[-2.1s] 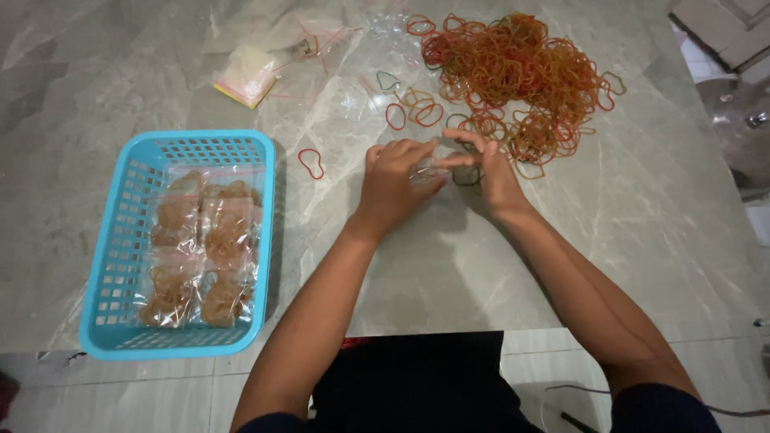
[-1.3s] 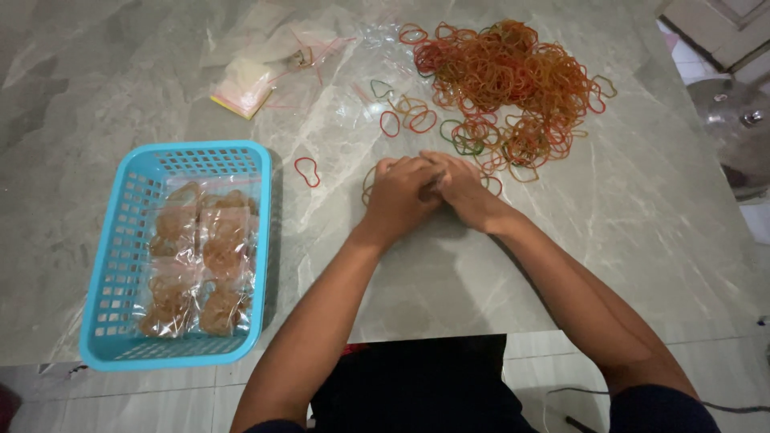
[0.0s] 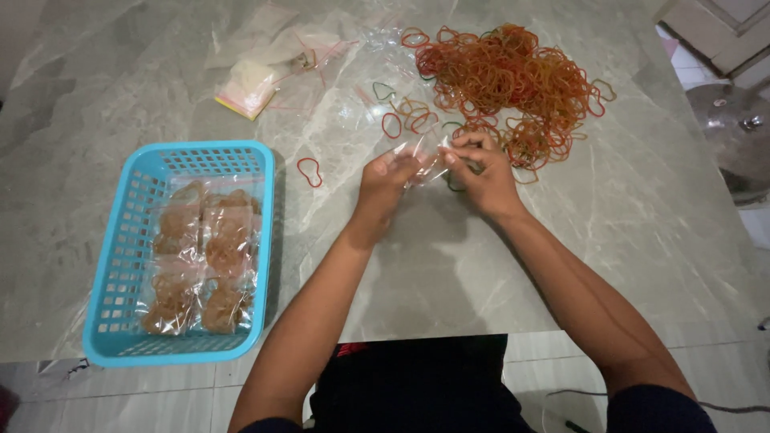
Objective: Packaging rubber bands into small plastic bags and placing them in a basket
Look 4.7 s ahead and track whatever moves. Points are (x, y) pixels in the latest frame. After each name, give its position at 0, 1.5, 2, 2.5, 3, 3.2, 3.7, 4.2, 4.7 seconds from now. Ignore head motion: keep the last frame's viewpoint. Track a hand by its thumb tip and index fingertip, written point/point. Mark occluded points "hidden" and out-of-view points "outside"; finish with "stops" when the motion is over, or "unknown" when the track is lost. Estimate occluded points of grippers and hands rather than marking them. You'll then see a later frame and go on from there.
small clear plastic zip bag: (423, 160) (425, 149) (428, 145) (430, 142) (430, 140) (429, 138) (428, 137) (425, 140) (423, 144)
left hand: (427, 154)/(422, 147) (425, 158)/(418, 148) (423, 157)/(417, 150) (421, 160)/(416, 159) (416, 158)/(411, 157) (414, 153)/(412, 154) (412, 152)/(407, 154) (404, 150)/(403, 153) (400, 148)/(402, 151)
right hand: (447, 158)/(444, 148) (449, 155)/(459, 159) stops

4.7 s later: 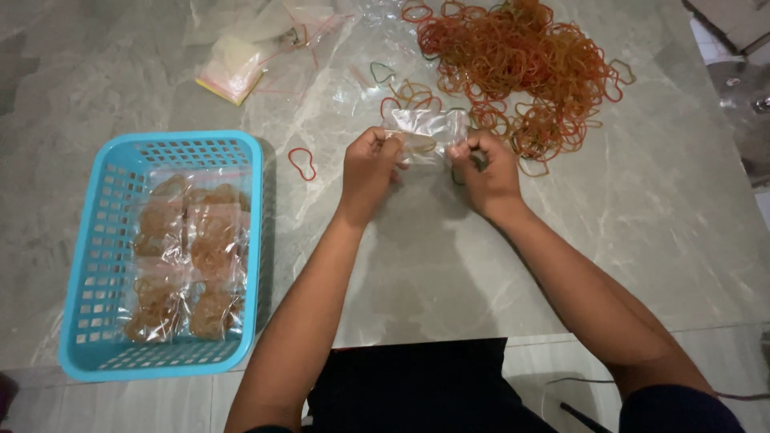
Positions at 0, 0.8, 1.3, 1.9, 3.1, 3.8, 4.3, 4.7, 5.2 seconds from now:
small clear plastic zip bag: (425, 135) (422, 137) (414, 149) (426, 164) (416, 150) stops
left hand: (399, 140)/(402, 143) (396, 137)/(384, 118) (422, 150)/(406, 117) (438, 177)/(430, 126) (443, 160)/(416, 116) (443, 161)/(415, 115) (438, 163)/(415, 115) stops
right hand: (454, 149)/(463, 152) (450, 151)/(456, 156) (445, 158)/(452, 158) (433, 168)/(442, 164) (517, 55)/(519, 49) (510, 60)/(512, 49) (523, 58)/(526, 47) (556, 59)/(571, 34) (517, 64)/(521, 51)

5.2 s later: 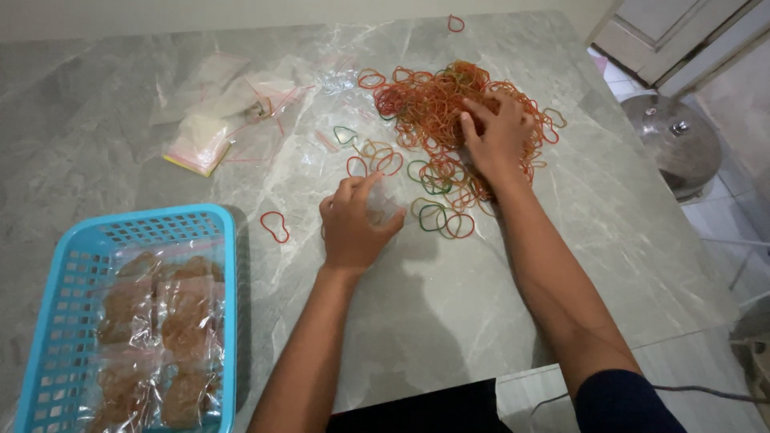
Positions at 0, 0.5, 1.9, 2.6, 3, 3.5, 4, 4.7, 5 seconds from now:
small clear plastic zip bag: (381, 202) (382, 203) (379, 202) (394, 216) (394, 225) (398, 231) (395, 225) stops
small bunch of tan rubber bands: hidden hidden (475, 114) (426, 215) (431, 211) (432, 210) (436, 201) (422, 223) (427, 226)
left hand: (403, 215)/(378, 173) (403, 214)/(380, 174) (401, 214)/(378, 174) (401, 212)/(403, 188) (403, 216)/(416, 203) (397, 216)/(422, 213) (389, 205)/(422, 201) (385, 201)/(415, 195) (394, 208)/(422, 200)
right hand: (464, 118)/(466, 107) (454, 121)/(457, 114) (464, 112)/(466, 108) (424, 210)/(421, 201) (428, 213)/(426, 204) (436, 202)/(434, 196) (439, 198)/(439, 180) (432, 224)/(421, 223) (435, 231)/(427, 233)

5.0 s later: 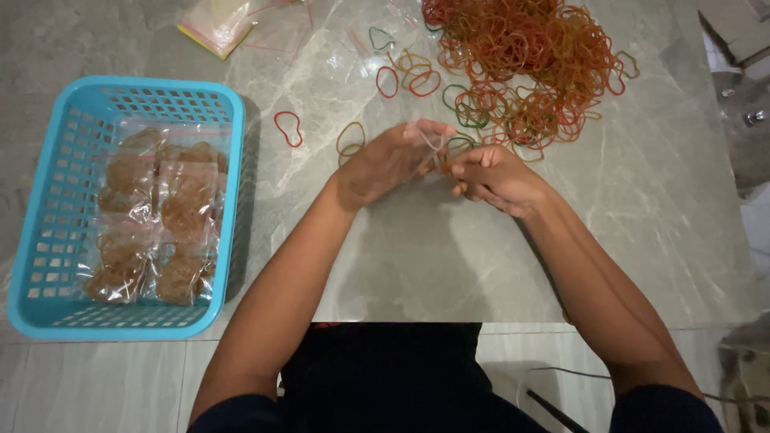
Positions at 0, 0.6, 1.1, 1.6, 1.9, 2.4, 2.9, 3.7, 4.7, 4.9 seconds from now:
small clear plastic zip bag: (413, 149) (415, 145) (424, 142) (437, 151) (438, 152) (446, 161) (449, 160) (447, 155) (434, 146) (434, 140)
small bunch of tan rubber bands: (448, 164) (454, 140) (472, 134) (466, 136) (459, 143) (456, 158) hidden hidden hidden hidden
left hand: (417, 133)/(449, 130) (419, 134)/(449, 125) (446, 167)/(441, 115) (454, 173)/(457, 121) (452, 171)/(457, 126) (456, 175)/(460, 138) (457, 178)/(465, 134) (459, 170)/(458, 126) (451, 165)/(441, 116) (449, 157)/(438, 114)
right hand: (455, 171)/(446, 171) (464, 150)/(463, 148) (474, 132)/(476, 130) (463, 142)/(463, 143) (454, 148)/(456, 145) (444, 166)/(444, 171) (471, 145)/(458, 135) (487, 155)/(442, 169) (517, 105)/(518, 84) (506, 120)/(511, 100)

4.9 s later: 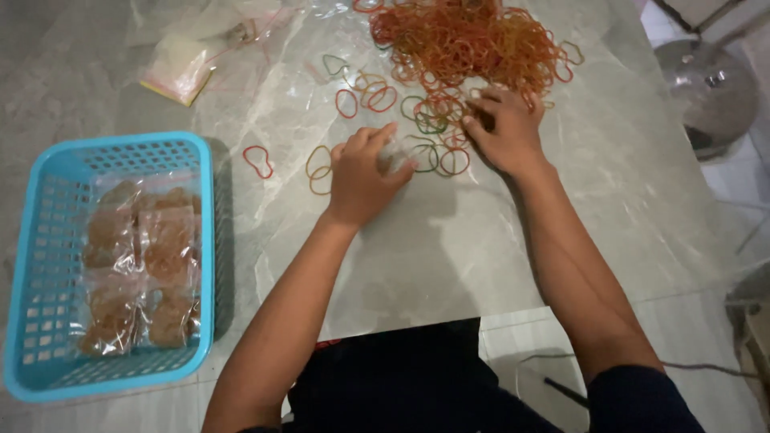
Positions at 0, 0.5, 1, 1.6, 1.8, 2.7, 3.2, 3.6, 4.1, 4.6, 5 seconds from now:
small clear plastic zip bag: (397, 150) (396, 156) (396, 155) (394, 154) (389, 152) (389, 150) (383, 156) (386, 158) (387, 157) (381, 150) (389, 160)
bunch of yellow-brown rubber bands: hidden (522, 51) (531, 55) (507, 56) (489, 60) (469, 110) (426, 135) (430, 123) (431, 115) (439, 111) (430, 135)
left hand: (414, 164)/(397, 126) (414, 169)/(398, 131) (410, 167)/(396, 129) (410, 165)/(395, 126) (409, 164)/(394, 126) (415, 161)/(395, 123) (401, 142)/(413, 135) (403, 142)/(411, 136) (403, 144)/(413, 139) (403, 147)/(409, 132) (399, 145)/(418, 132)
right hand: (465, 121)/(467, 101) (519, 61)/(508, 45) (532, 49)/(531, 43) (510, 43)/(506, 43) (489, 46)/(486, 46) (475, 90)/(466, 78) (425, 120)/(419, 109) (442, 105)/(436, 96) (451, 101)/(445, 92) (457, 94)/(452, 85) (426, 125)/(422, 114)

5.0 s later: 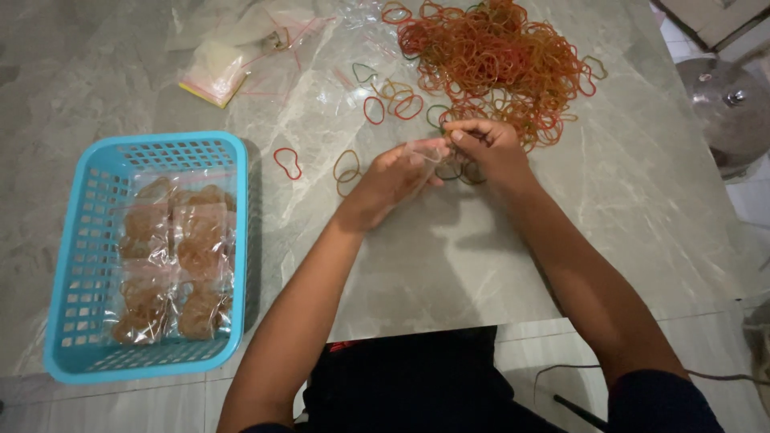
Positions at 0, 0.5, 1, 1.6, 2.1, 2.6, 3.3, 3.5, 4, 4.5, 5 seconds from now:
right hand: (451, 135)/(447, 124) (450, 137)/(446, 127) (449, 143)/(445, 132) (446, 146)/(443, 134) (440, 153)/(435, 140) (436, 149)/(429, 135) (435, 155)/(429, 145) stops

